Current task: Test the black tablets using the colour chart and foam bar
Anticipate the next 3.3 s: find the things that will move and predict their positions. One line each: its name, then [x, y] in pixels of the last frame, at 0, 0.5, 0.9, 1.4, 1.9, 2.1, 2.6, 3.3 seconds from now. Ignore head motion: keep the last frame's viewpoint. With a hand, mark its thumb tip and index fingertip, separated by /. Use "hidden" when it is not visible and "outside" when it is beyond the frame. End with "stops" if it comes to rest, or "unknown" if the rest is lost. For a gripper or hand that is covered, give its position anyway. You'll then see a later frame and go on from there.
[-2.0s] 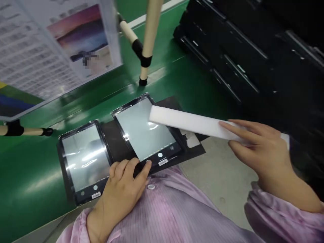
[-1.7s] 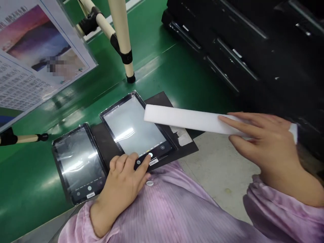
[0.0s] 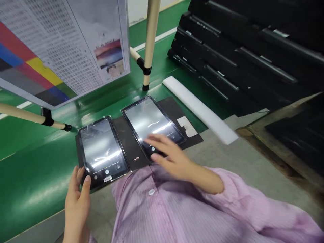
black tablet: [102, 151] [99, 159] [98, 162] [72, 134] [83, 127] [84, 128] [84, 129] [101, 154]
right hand: [152, 155]/[144, 140] [117, 154]/[121, 138] [119, 145]/[116, 136] [124, 134]/[112, 139] [127, 132]/[112, 133] [127, 134]/[112, 139] [128, 136]/[108, 142] [113, 145]/[103, 73]

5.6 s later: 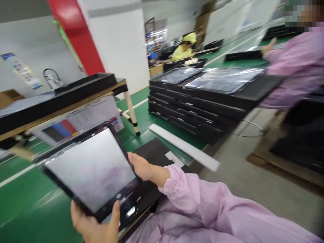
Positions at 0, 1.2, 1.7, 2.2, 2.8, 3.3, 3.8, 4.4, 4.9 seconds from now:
black tablet: [92, 173] [102, 156] [100, 153] [110, 186] [138, 175] [146, 171] stops
right hand: [127, 154]/[114, 165] [121, 157]/[110, 160] [122, 157]/[111, 162] unknown

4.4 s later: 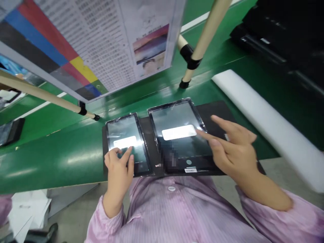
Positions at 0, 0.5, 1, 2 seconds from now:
left hand: [129, 156]/[131, 147] [128, 152]/[124, 138] [145, 157]/[136, 139] [133, 162]/[122, 145]
right hand: [210, 137]/[195, 133] [206, 130]/[197, 121] [160, 103]/[163, 100] [152, 108]/[159, 111]

